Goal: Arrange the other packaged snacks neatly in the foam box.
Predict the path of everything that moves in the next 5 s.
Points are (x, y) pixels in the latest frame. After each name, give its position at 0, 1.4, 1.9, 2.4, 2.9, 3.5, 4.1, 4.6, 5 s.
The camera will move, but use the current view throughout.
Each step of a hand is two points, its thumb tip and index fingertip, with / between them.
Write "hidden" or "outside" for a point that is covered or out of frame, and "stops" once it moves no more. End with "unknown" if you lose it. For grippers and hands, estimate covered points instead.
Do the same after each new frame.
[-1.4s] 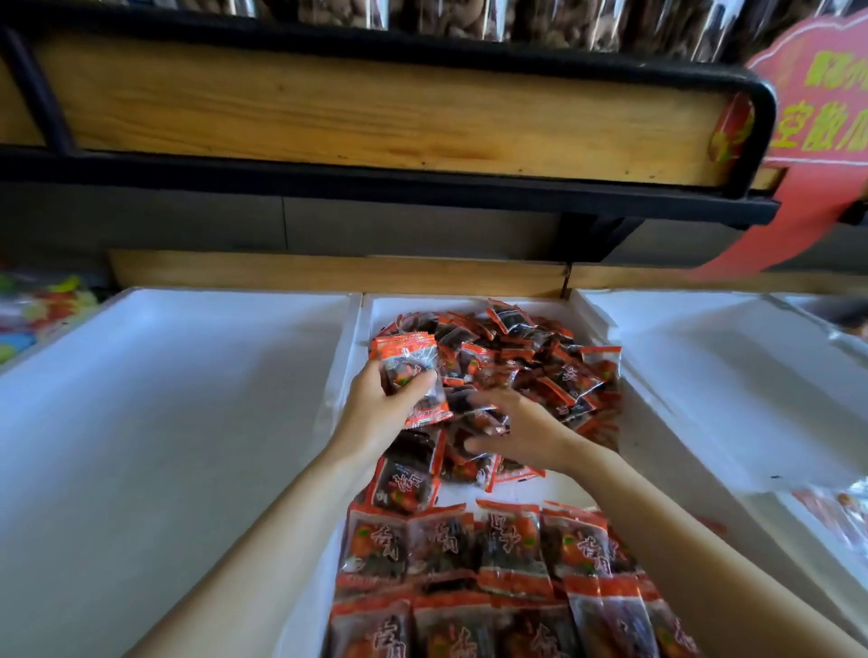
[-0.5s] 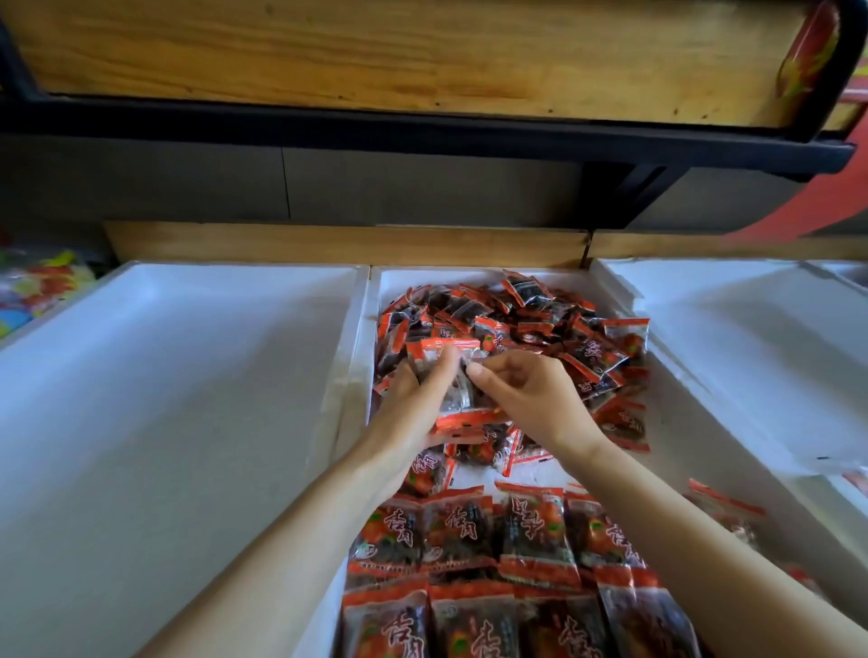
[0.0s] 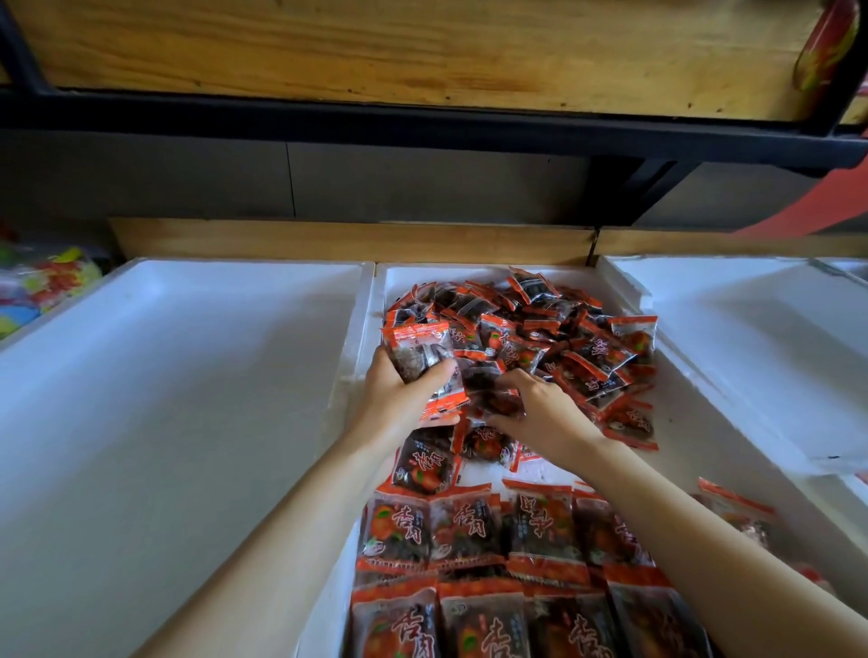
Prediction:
bunch of red snack packets: (425, 369) (425, 370) (426, 355) (416, 356) (414, 371) (433, 374) (412, 343) (368, 313) (378, 318)
red snack packet: (494, 396) (465, 365) (440, 353) (429, 356) hidden hidden hidden hidden hidden
red snack packet: hidden hidden (501, 410) (493, 405) (458, 355) (459, 364) (430, 344) (384, 313) (393, 316)
red snack packet: (488, 444) (488, 444) (488, 444) (488, 444) (488, 444) (488, 444) (487, 446) (437, 444) (397, 518)
left hand: (451, 362)/(432, 346) (464, 333)/(458, 333) (469, 356)/(467, 341) (449, 351)/(444, 339) (449, 354)/(446, 346) (498, 355)/(470, 338) (445, 334)/(432, 317) (400, 303)/(385, 284) (410, 311)/(394, 293)
right hand: (488, 411)/(496, 375) (484, 353)/(454, 342) (476, 374)/(477, 333) (482, 424)/(498, 378) (457, 353)/(448, 330) (455, 385)/(468, 311) (467, 464)/(485, 435) (444, 427)/(448, 435) (388, 500)/(398, 485)

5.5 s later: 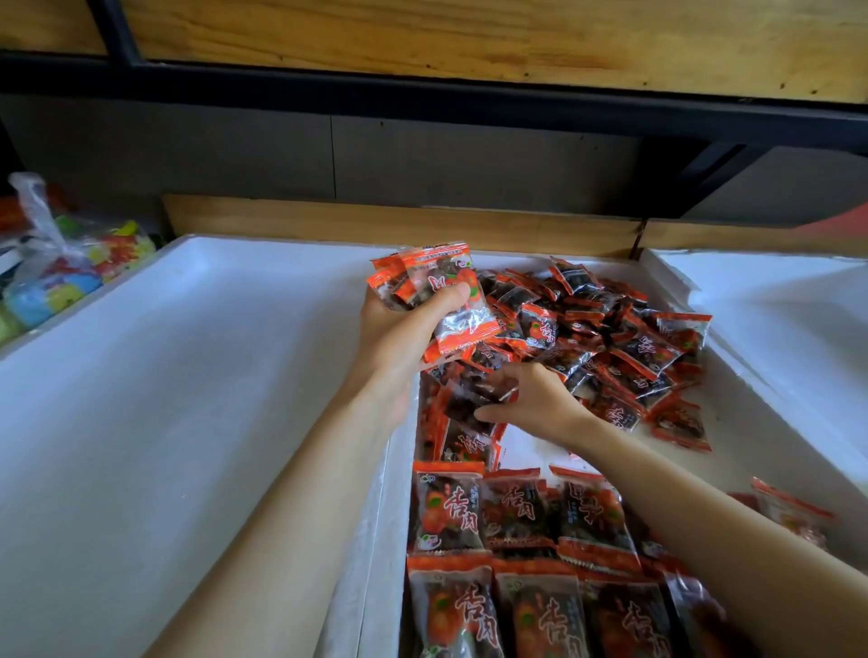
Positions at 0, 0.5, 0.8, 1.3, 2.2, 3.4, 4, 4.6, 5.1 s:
bunch of red snack packets: (437, 298) (438, 302) (437, 305) (435, 307) (446, 331) (439, 304) (459, 314) stops
red snack packet: (453, 296) (456, 303) (452, 305) (452, 307) (463, 331) hidden hidden hidden hidden
red snack packet: (475, 400) (529, 460) (526, 511) stops
red snack packet: hidden hidden hidden hidden (516, 331) (460, 304) (480, 317) stops
red snack packet: hidden hidden hidden hidden hidden (507, 415) (498, 443) stops
red snack packet: hidden hidden hidden hidden hidden hidden (575, 424) (536, 444) (540, 445)
left hand: (470, 290)/(447, 273) (475, 296)/(449, 279) (472, 296)/(445, 281) (471, 298)/(448, 279) (485, 324)/(481, 315) (467, 292)/(457, 278) (487, 306)/(471, 289) (492, 308)/(475, 295) (493, 313)/(477, 295)
right hand: (474, 411)/(481, 379) (513, 464)/(493, 445) (507, 540)/(478, 464) (486, 429)/(476, 392) (528, 307)/(506, 319) (505, 407)/(513, 417) (566, 453)/(546, 417) (548, 457)/(536, 453) (560, 398)/(551, 346)

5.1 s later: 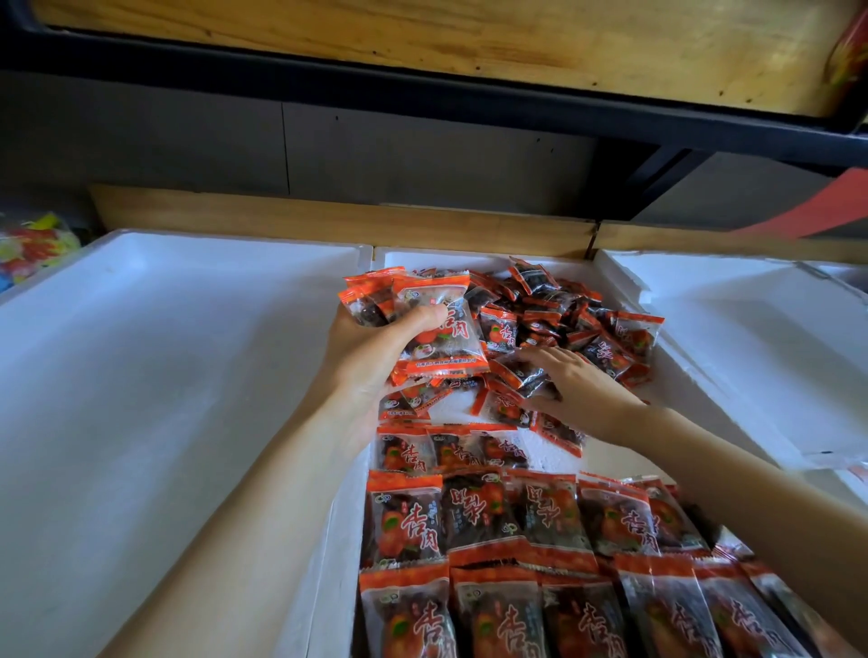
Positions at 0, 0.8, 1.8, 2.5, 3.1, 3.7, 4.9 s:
bunch of red snack packets: (418, 322) (427, 325) (437, 337) (437, 340) (444, 342) (443, 340) (419, 324)
red snack packet: (439, 324) (447, 329) (457, 342) (458, 345) (466, 350) (466, 349) (441, 326)
red snack packet: (523, 373) (530, 391) (557, 443) (552, 448) stops
red snack packet: hidden hidden hidden (592, 419) (598, 449) stops
left hand: (449, 314)/(433, 296) (458, 316)/(438, 297) (472, 329)/(457, 314) (470, 333)/(450, 313) (476, 334)/(456, 315) (478, 333)/(458, 311) (449, 315)/(430, 296)
right hand: (519, 398)/(511, 346) (534, 393)/(545, 377) (553, 424)/(530, 399) (588, 433)/(559, 384) (632, 419)/(601, 364) (649, 391)/(641, 365) (569, 342)/(576, 333)

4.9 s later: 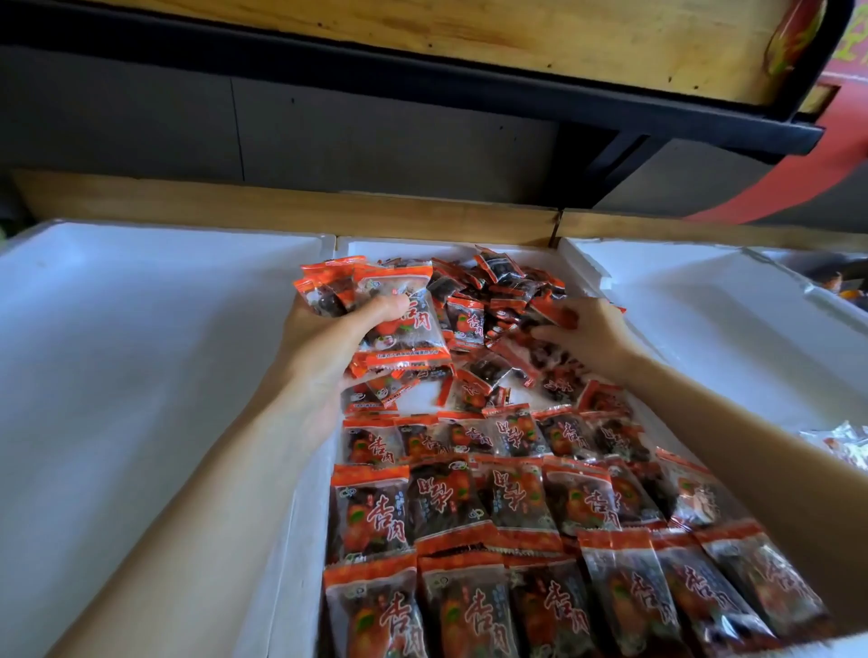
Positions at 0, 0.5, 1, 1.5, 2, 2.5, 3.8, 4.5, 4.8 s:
bunch of red snack packets: (380, 313) (372, 309) (370, 317) (351, 319) (348, 311) (350, 321) (373, 326) (314, 298) (341, 314)
red snack packet: (400, 315) (390, 311) (392, 323) (422, 332) (429, 420) (425, 431) stops
red snack packet: (553, 317) (373, 435) (369, 438) (369, 438) (369, 438) (369, 438) (369, 438) hidden hidden
red snack packet: hidden hidden hidden hidden (380, 323) (401, 340) (477, 433) stops
red snack packet: hidden hidden hidden hidden hidden hidden (402, 341) (375, 419) (369, 433)
left hand: (409, 304)/(391, 285) (412, 295)/(381, 277) (407, 318)/(387, 296) (384, 301)/(372, 296) (361, 289)/(342, 279) (390, 309)/(370, 298) (396, 302)/(391, 303) (339, 266)/(341, 268) (362, 276)/(368, 278)
right hand: (532, 329)/(540, 319) (376, 425)/(373, 408) (417, 303)/(398, 324) (423, 332)/(413, 343) (425, 418)/(442, 401) (406, 321)/(393, 336) (451, 346)/(442, 349) (375, 413)/(383, 399) (368, 428)/(374, 405)

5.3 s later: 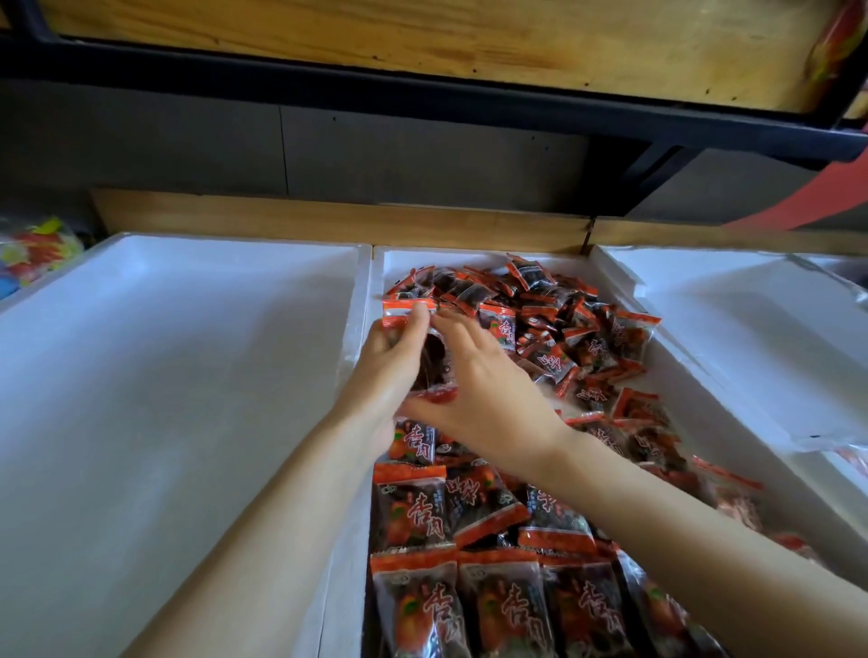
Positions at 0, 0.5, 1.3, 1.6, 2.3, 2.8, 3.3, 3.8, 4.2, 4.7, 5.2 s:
bunch of red snack packets: (419, 349) (424, 339) (450, 353) (471, 354) (471, 355) hidden hidden hidden hidden hidden hidden
red snack packet: hidden (513, 341) (550, 429) stops
red snack packet: hidden hidden hidden hidden (608, 409) (616, 435) (608, 430) stops
red snack packet: hidden hidden hidden hidden hidden (513, 381) (662, 386) (647, 440) (653, 452) stops
small stack of red snack packets: hidden hidden hidden hidden hidden hidden hidden hidden hidden (578, 355) (515, 339)
left hand: (422, 290)/(431, 314) (442, 330)/(437, 318) (470, 340)/(465, 325) (497, 353)/(486, 335) (474, 357)/(481, 342) (522, 383)/(520, 365) (625, 422)/(599, 380) (618, 449)/(605, 393) (593, 400)/(609, 377) (580, 359)/(574, 339) (533, 331)/(495, 296)
right hand: (395, 388)/(423, 299) (515, 334)/(514, 352) (551, 422)/(563, 400) (490, 373)/(501, 343) (621, 410)/(618, 425) (604, 365)/(587, 364) (661, 359)/(659, 361) (649, 419)/(631, 416) (629, 408)/(613, 389) (621, 413)/(626, 398) (619, 365)/(616, 338)

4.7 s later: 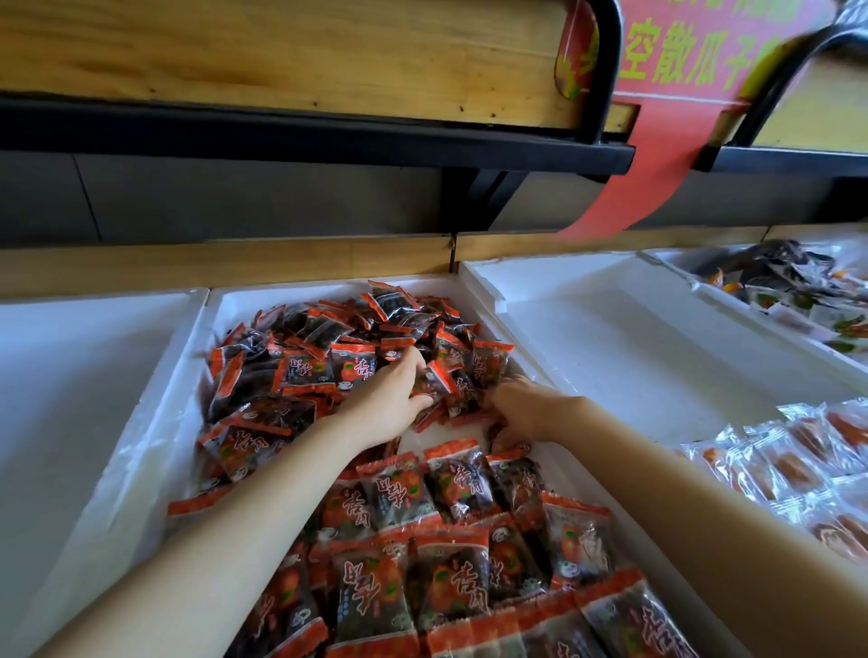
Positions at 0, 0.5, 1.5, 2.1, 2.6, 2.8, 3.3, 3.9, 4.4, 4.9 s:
small stack of red snack packets: (431, 389) (348, 388) (228, 400) (196, 406) (188, 394) (159, 401) (134, 388) (118, 412) (10, 373) (39, 365)
red snack packet: hidden hidden hidden hidden (262, 374) (217, 392) (146, 394) hidden hidden hidden
red snack packet: hidden hidden hidden hidden hidden hidden (275, 420) (170, 397) (118, 397) (140, 392)
left hand: (433, 394)/(426, 373) (361, 379)/(323, 341) (248, 395)/(245, 373) (203, 383)/(210, 379) (189, 372)/(211, 382) (143, 353)/(210, 367) (133, 357)/(137, 356) (121, 356)/(180, 374) (96, 377)/(90, 362) (112, 372)/(97, 358)
right hand: (486, 443)/(492, 424) (474, 394)/(470, 364) (321, 359)/(321, 361) (349, 424)/(348, 404) (272, 328)/(267, 362) (207, 341)/(213, 358) (292, 441)/(269, 399) (169, 410)/(152, 360) (239, 404)/(227, 383) (218, 432)/(225, 418)

